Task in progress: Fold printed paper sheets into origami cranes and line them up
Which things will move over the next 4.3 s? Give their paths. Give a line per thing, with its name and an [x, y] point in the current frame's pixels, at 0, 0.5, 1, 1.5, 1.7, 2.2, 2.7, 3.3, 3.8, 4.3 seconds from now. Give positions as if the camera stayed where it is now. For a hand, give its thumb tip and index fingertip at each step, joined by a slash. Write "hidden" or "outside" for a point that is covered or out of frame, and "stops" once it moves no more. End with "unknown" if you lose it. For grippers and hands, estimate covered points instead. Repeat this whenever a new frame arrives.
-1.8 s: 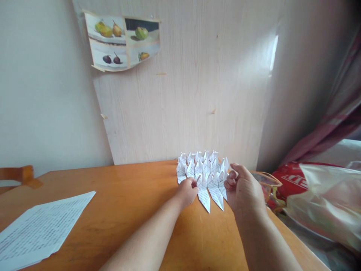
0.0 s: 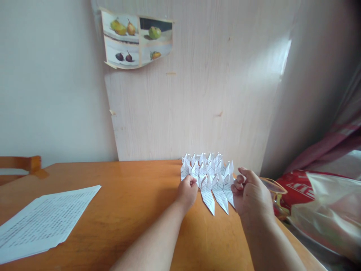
left hand: [195, 186]/[197, 184] [183, 179]/[185, 177] [135, 190]/[136, 188] [147, 206]/[147, 211] [149, 209]/[148, 215] stops
right hand: [239, 169]/[245, 177] [235, 170]/[238, 175] [194, 187]/[197, 193] [171, 226]/[168, 231] [170, 229]/[167, 233] [170, 231]/[166, 234] stops

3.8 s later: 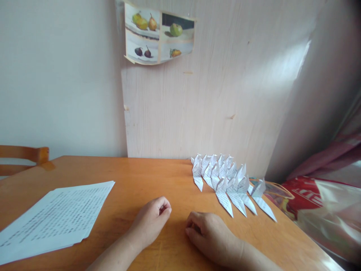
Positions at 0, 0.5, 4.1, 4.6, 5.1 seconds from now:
printed paper sheet: [59, 213] [59, 213] [78, 212] [79, 211] [87, 206]
left hand: [170, 209]/[169, 214] [170, 209]/[169, 214] [74, 211]/[69, 219] [69, 211]/[70, 219] [82, 203]/[87, 204]

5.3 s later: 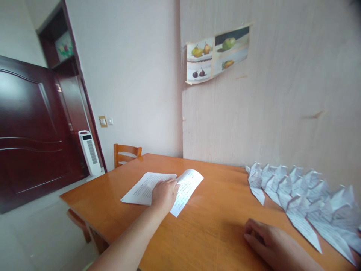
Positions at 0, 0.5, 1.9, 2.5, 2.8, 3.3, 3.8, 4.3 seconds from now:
printed paper sheet: [180, 190] [220, 226] [232, 233] stops
left hand: [179, 185]/[179, 186] [210, 200]/[205, 206] [214, 219]/[217, 213] [214, 226]/[217, 214] [215, 225]/[218, 214] [214, 225]/[218, 214] [214, 227]/[218, 214] [211, 215]/[216, 210]
right hand: [249, 235]/[252, 245] [251, 231]/[253, 240] [256, 237]/[244, 223] [260, 235]/[249, 225] [266, 228]/[257, 221] [267, 228]/[256, 222] [264, 230]/[255, 226] [263, 231]/[253, 223]

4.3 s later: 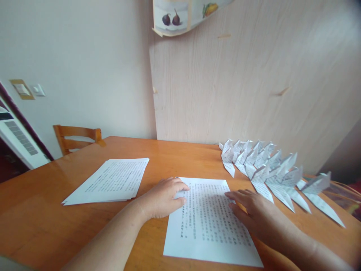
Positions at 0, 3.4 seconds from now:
right hand: [234, 204]/[225, 198] outside

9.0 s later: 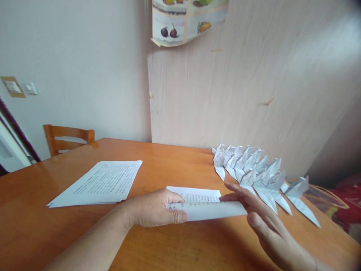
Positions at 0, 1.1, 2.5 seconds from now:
left hand: [190, 219]/[182, 220] [194, 208]/[202, 196] [192, 219]/[203, 209]
right hand: [245, 213]/[230, 189] [226, 199]/[225, 183] [224, 220]/[213, 215]

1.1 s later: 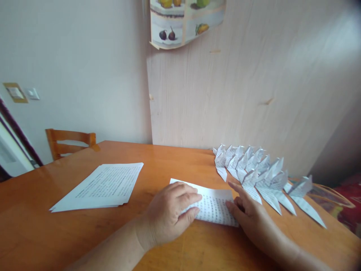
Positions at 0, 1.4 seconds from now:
left hand: [196, 210]/[204, 198] [194, 221]/[205, 210]
right hand: [228, 201]/[227, 184] [227, 222]/[216, 217]

